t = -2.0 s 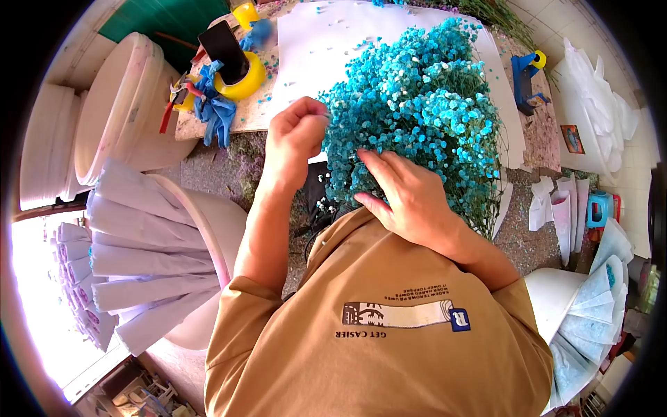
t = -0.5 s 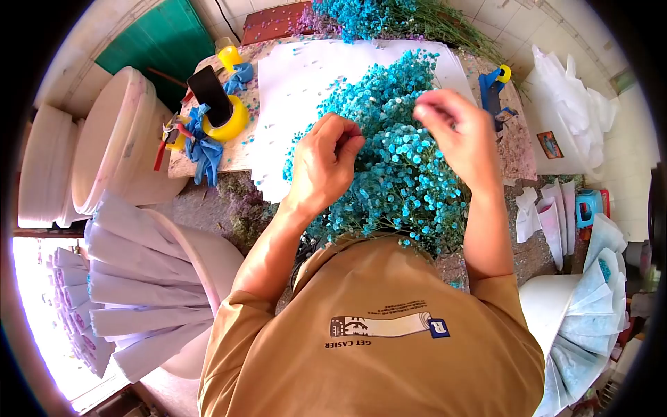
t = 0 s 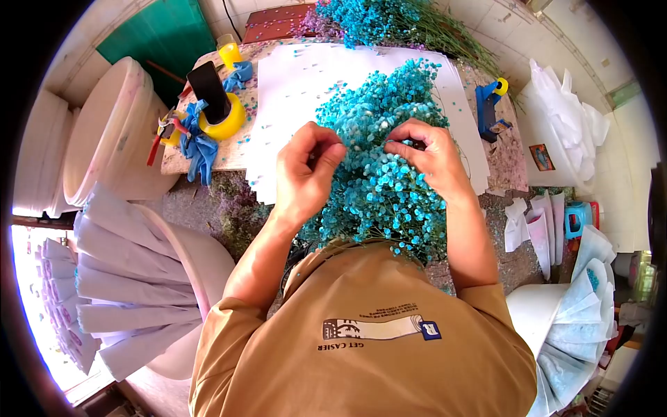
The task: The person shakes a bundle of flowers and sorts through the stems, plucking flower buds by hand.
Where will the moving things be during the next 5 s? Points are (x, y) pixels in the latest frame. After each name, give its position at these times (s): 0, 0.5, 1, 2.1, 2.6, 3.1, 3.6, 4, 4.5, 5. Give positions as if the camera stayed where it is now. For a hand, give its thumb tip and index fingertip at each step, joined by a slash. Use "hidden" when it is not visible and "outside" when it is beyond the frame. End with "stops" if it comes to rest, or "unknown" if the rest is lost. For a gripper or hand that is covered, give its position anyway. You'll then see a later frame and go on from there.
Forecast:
bundle of blue baby's breath flowers: (384, 156) (383, 160) (393, 154) (392, 158) (380, 159) (381, 156) (391, 155) (369, 163) (351, 170) (362, 167)
left hand: (342, 146)/(338, 145) (382, 160)/(387, 149) (398, 177)/(394, 161) (367, 152)/(369, 150) (363, 162)/(367, 158) (368, 158)/(373, 149) (355, 153)/(358, 148) (290, 180)/(299, 179) (324, 189)/(329, 188) (339, 183)/(339, 173)
right hand: (392, 150)/(392, 144) (409, 165)/(404, 158) (402, 172)/(402, 164) (396, 175)/(394, 168) (397, 167)/(393, 160) (382, 202)/(378, 190) (388, 185)/(389, 174) (362, 172)/(368, 147) (374, 169)/(372, 151) (383, 146)/(381, 138)

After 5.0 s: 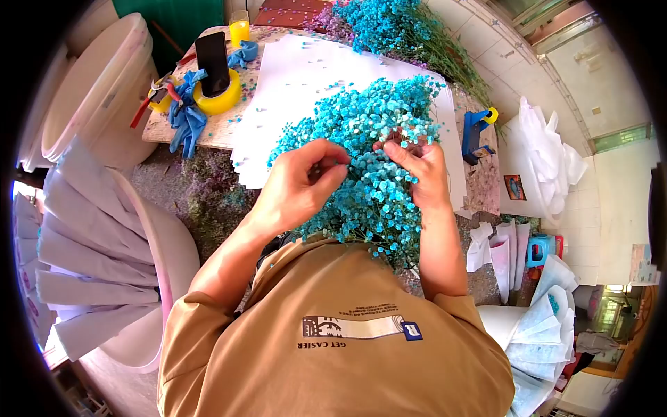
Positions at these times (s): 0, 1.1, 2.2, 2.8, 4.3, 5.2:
bundle of blue baby's breath flowers: (367, 162) (380, 156) stops
left hand: (343, 172)/(344, 163) (365, 152)/(364, 140) (343, 124)/(347, 131) (336, 132)/(340, 132) (351, 134)/(349, 134) (349, 136)/(345, 138)

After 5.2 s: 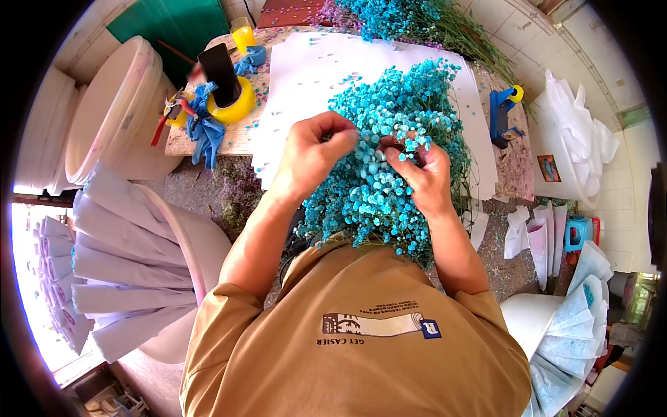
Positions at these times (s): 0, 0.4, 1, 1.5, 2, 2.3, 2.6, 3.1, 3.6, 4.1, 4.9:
left hand: (356, 137)/(354, 138) (361, 145)/(358, 139) (370, 159)/(363, 159) (381, 162)/(379, 159) (382, 155)/(383, 147) (379, 160)/(375, 154) (359, 149)/(366, 148) (367, 163)/(363, 149) (320, 142)/(335, 155) (353, 161)/(360, 147) (357, 160)/(351, 154)
right hand: (390, 151)/(386, 140) (386, 153)/(382, 141) (390, 147)/(386, 137) (396, 145)/(391, 133) (396, 145)/(395, 132) (391, 148)/(393, 135) (385, 161)/(388, 146) (380, 168)/(381, 147) (382, 174)/(372, 148) (380, 176)/(371, 150) (378, 176)/(365, 153)

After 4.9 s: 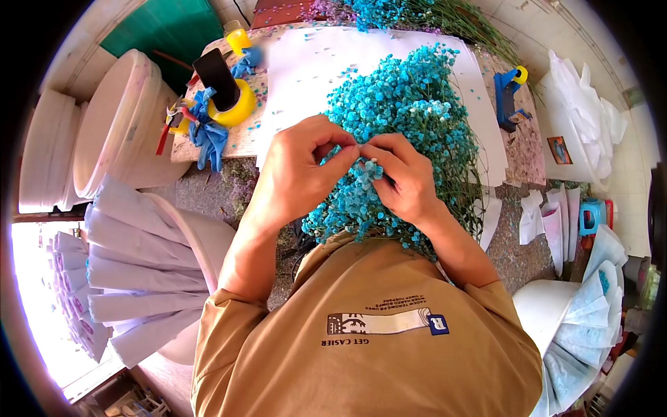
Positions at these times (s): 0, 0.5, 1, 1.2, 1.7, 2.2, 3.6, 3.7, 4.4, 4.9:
bundle of blue baby's breath flowers: (394, 140) (397, 138) (393, 138) (390, 138) (385, 143) (378, 149) (367, 158) (367, 157) (371, 154) (377, 144)
left hand: (354, 156)/(349, 149) (361, 166)/(356, 161) (338, 147)/(337, 146) (338, 148)/(333, 151) (318, 135)/(323, 128) (334, 143)/(333, 137) (335, 151)/(334, 141) (335, 152)/(334, 139) (326, 167)/(325, 169) (347, 191)/(348, 184)
right hand: (380, 170)/(363, 148) (376, 175)/(362, 151) (379, 175)/(363, 158) (378, 175)/(360, 159) (376, 175)/(358, 161) (377, 176)/(356, 163) (380, 150)/(381, 140) (380, 150)/(380, 139) (380, 144)/(380, 136) (380, 152)/(381, 132)

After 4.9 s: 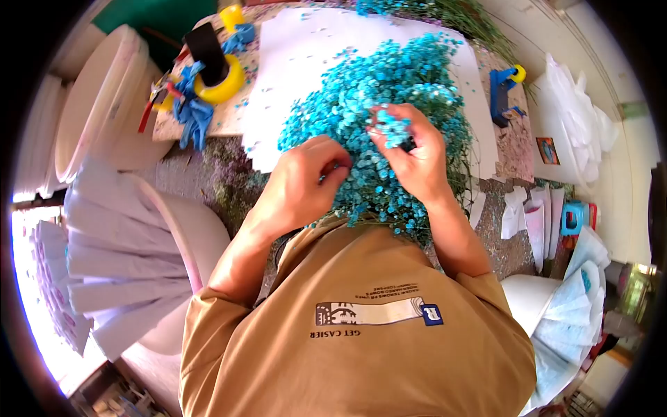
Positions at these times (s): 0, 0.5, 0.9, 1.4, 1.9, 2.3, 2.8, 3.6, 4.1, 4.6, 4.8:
bundle of blue baby's breath flowers: (377, 125) (400, 125) (411, 120) (399, 125) (395, 124) (398, 124) (411, 122) (414, 124) (414, 127) (419, 127) (425, 127)
left hand: (343, 172)/(344, 165) (377, 160)/(391, 145) (437, 152)/(438, 146) (430, 138)/(417, 120) (427, 134)/(428, 116) (414, 107)/(413, 109) (421, 116)/(417, 119) (425, 131)/(427, 132) (431, 146)/(428, 137) (432, 169)/(435, 155) (437, 156)/(442, 150)
right hand: (379, 133)/(382, 112) (434, 124)/(434, 122) (469, 141)/(463, 129) (453, 145)/(442, 127) (462, 141)/(451, 129) (462, 142)/(452, 131) (457, 146)/(445, 131) (451, 144)/(436, 134) (440, 149)/(431, 145) (440, 145)/(436, 139) (436, 149)/(434, 139)

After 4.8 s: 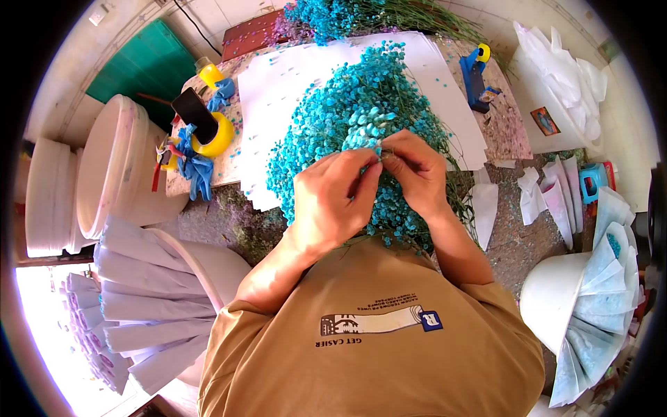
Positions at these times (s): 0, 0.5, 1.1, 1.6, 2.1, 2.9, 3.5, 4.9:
left hand: (372, 164)/(373, 157) (362, 167)/(359, 154) (347, 159)/(346, 151) (321, 169)/(330, 161) (373, 161)/(362, 141) (378, 158)/(381, 144) (374, 152)/(373, 146) (373, 151)/(369, 145)
right hand: (385, 157)/(379, 148) (380, 164)/(374, 152) (376, 166)/(369, 155) (393, 158)/(388, 148) (393, 157)/(391, 150) (407, 155)/(402, 146) (394, 165)/(392, 151) (386, 165)/(381, 154)

